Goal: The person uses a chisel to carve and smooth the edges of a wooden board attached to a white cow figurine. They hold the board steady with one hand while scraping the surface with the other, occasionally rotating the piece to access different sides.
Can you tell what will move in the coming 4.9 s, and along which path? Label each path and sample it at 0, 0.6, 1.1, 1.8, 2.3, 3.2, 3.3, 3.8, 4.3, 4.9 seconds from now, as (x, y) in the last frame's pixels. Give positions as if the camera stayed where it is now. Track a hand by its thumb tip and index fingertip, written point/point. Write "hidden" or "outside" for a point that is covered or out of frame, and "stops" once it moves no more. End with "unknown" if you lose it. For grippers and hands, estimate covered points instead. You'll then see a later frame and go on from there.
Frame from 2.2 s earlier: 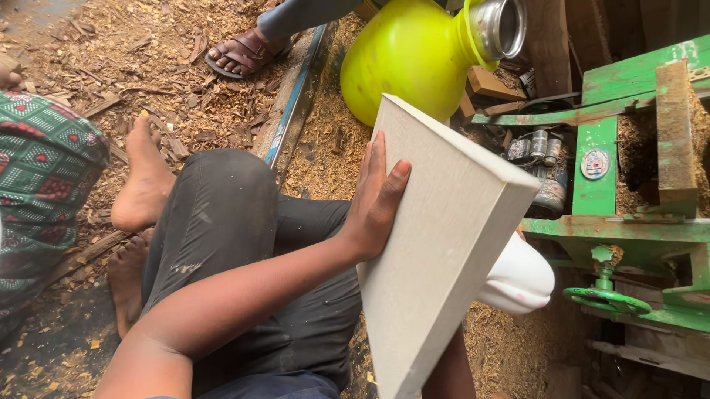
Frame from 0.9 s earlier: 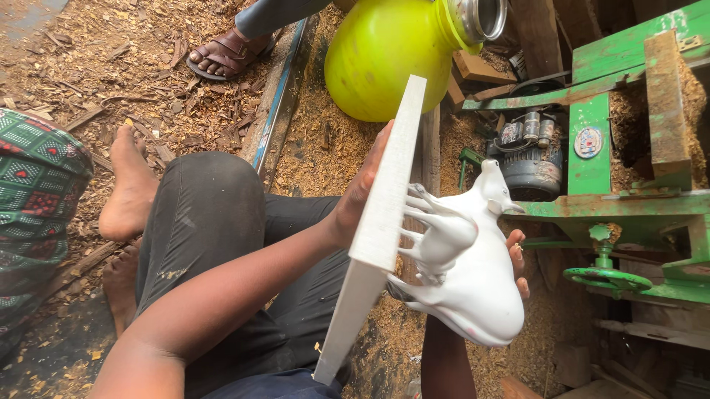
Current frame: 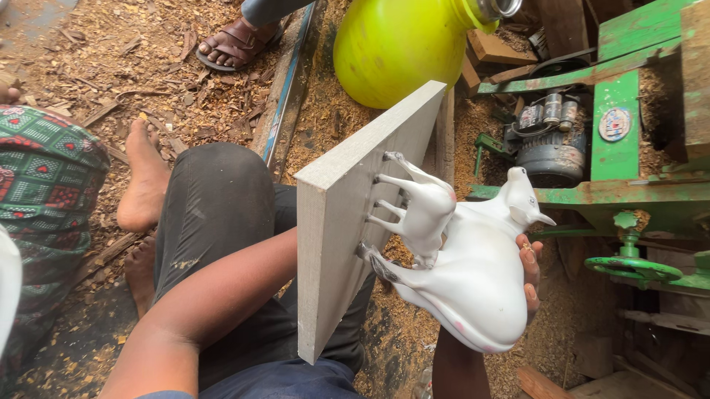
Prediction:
white cow figurine on wooden board: (408, 233) (392, 216) (385, 168) (389, 140) (381, 143) (381, 143) (382, 142) (381, 139) (388, 151) (375, 169)
left hand: (356, 166)/(391, 180) (357, 175)/(393, 197) (351, 173)/(390, 191) (361, 172)/(383, 175) (371, 172)/(383, 175) (377, 169)/(380, 176) (377, 170)/(378, 175) (380, 168)/(369, 171) (394, 191)/(390, 187) (293, 208)/(272, 172)
right hand: (448, 267)/(540, 287) (429, 239)/(518, 232) (411, 162)/(446, 94) (401, 134)/(423, 82) (394, 136)/(408, 91) (394, 137)/(403, 94) (394, 137)/(402, 97) (390, 134)/(399, 96) (398, 142)/(412, 98) (399, 178)/(447, 137)

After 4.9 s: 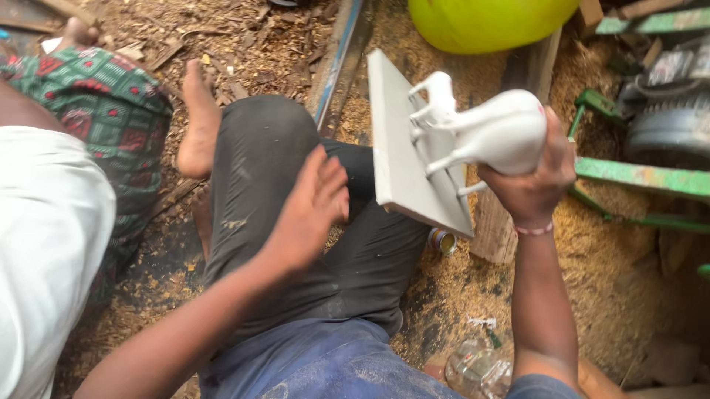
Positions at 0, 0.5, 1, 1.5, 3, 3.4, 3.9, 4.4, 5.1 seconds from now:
white cow figurine on wooden board: (444, 144) (437, 147) (433, 141) (436, 148) (415, 187) (452, 164) (448, 113) (423, 85) (418, 84)
left hand: (351, 186)/(330, 143) (361, 17)/(365, 38) (360, 42)/(357, 60) (349, 25)/(348, 46) (314, 100)/(266, 64) (332, 70)/(358, 96) (338, 58)/(354, 73) (334, 46)/(362, 60) (344, 48)/(357, 61)
right hand: (472, 154)/(543, 111) (460, 168)/(537, 140) (451, 168)/(526, 138) (447, 175)/(519, 153) (459, 197)/(532, 153) unknown

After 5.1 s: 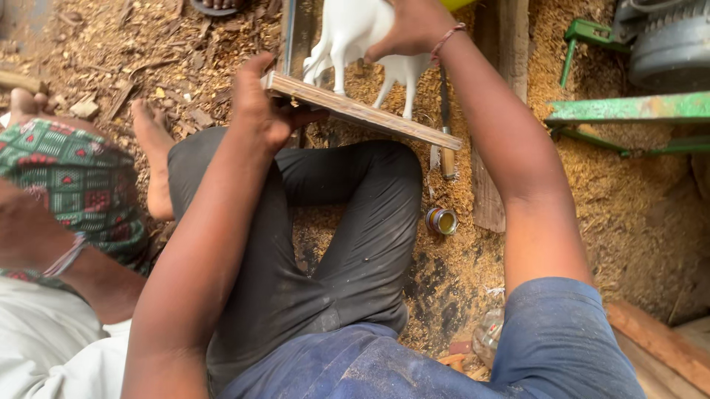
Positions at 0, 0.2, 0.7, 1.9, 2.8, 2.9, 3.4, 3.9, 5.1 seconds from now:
white cow figurine on wooden board: (366, 72) (369, 76) (397, 81) (388, 73) (386, 78) (387, 79) (378, 88) (384, 95) (396, 94)
left hand: (270, 60)/(294, 66) (287, 69)/(299, 72) (303, 72)/(316, 79) (293, 73)/(311, 82) (293, 63)/(304, 70) (291, 63)/(302, 70) (287, 56)/(294, 54) (300, 104)/(308, 53) (322, 79)/(314, 65)

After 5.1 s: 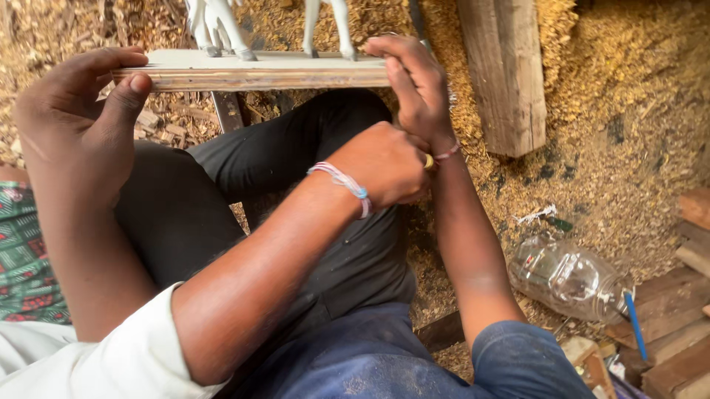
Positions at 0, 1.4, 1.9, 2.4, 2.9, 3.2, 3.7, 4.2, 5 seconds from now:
white cow figurine on wooden board: (277, 53) (260, 52) (265, 50) (307, 37) (301, 51) (298, 49) (294, 42) (295, 36) (291, 36)
left hand: (149, 76)/(135, 57) (144, 78)/(132, 60) (157, 73)/(142, 46) (191, 52)/(192, 56) (201, 57)/(199, 76) (192, 59)/(196, 73) (195, 60)/(192, 70) stops
right hand: (391, 62)/(375, 46) (399, 79)/(395, 81) (384, 84)/(383, 74) (381, 91)/(375, 81) (380, 90)/(371, 76) (380, 92)/(374, 80) (368, 91)/(364, 80) (362, 94)/(361, 84) (364, 101)/(367, 93)

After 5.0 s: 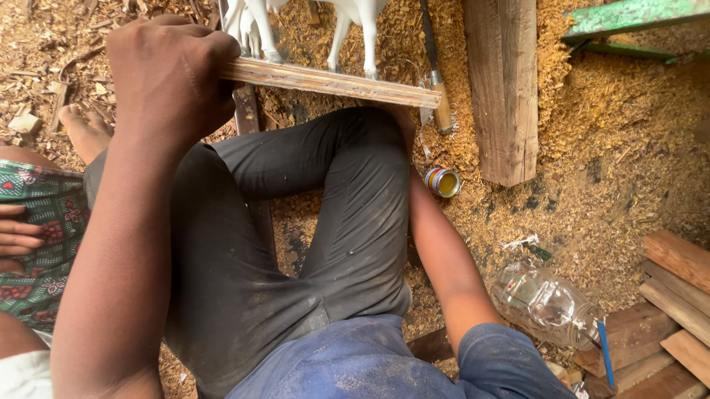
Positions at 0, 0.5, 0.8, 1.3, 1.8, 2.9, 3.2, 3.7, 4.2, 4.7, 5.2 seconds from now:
left hand: (220, 65)/(215, 73) (209, 71)/(208, 79) (217, 69)/(213, 84) (216, 73)/(215, 83) (218, 74)/(219, 80) (231, 80)/(230, 77) (226, 79)/(230, 78) (219, 81)/(224, 76) (218, 81)/(212, 72) (242, 86)/(213, 58) (273, 99)/(209, 60)
right hand: (368, 117)/(371, 109) (401, 98)/(408, 93) (448, 77)/(428, 68) (410, 89)/(391, 86) (415, 84)/(393, 82) (371, 101)/(370, 86) (365, 101)/(364, 86) (364, 101)/(361, 87) (412, 85)/(409, 70) (440, 86)/(447, 59) (451, 85)/(447, 71)

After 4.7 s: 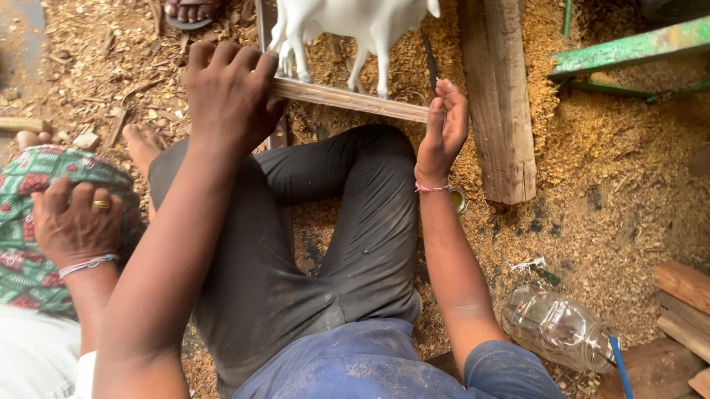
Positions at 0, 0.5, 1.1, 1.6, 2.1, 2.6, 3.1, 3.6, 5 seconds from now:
white cow figurine on wooden board: (338, 61) (337, 63) (322, 73) (316, 62) (328, 59) (340, 56) (327, 44) (335, 45) (336, 44)
left hand: (279, 93)/(262, 68) (304, 102)/(259, 69) (213, 52)/(223, 59) (227, 56)/(209, 66) unknown
right hand: (439, 101)/(444, 82) (447, 97)/(444, 88) (323, 167)/(323, 136) (267, 148)/(275, 146) (276, 140)/(283, 121) (255, 148)/(260, 79) (395, 125)/(432, 88) (379, 99)/(395, 78) (378, 98)/(392, 83)

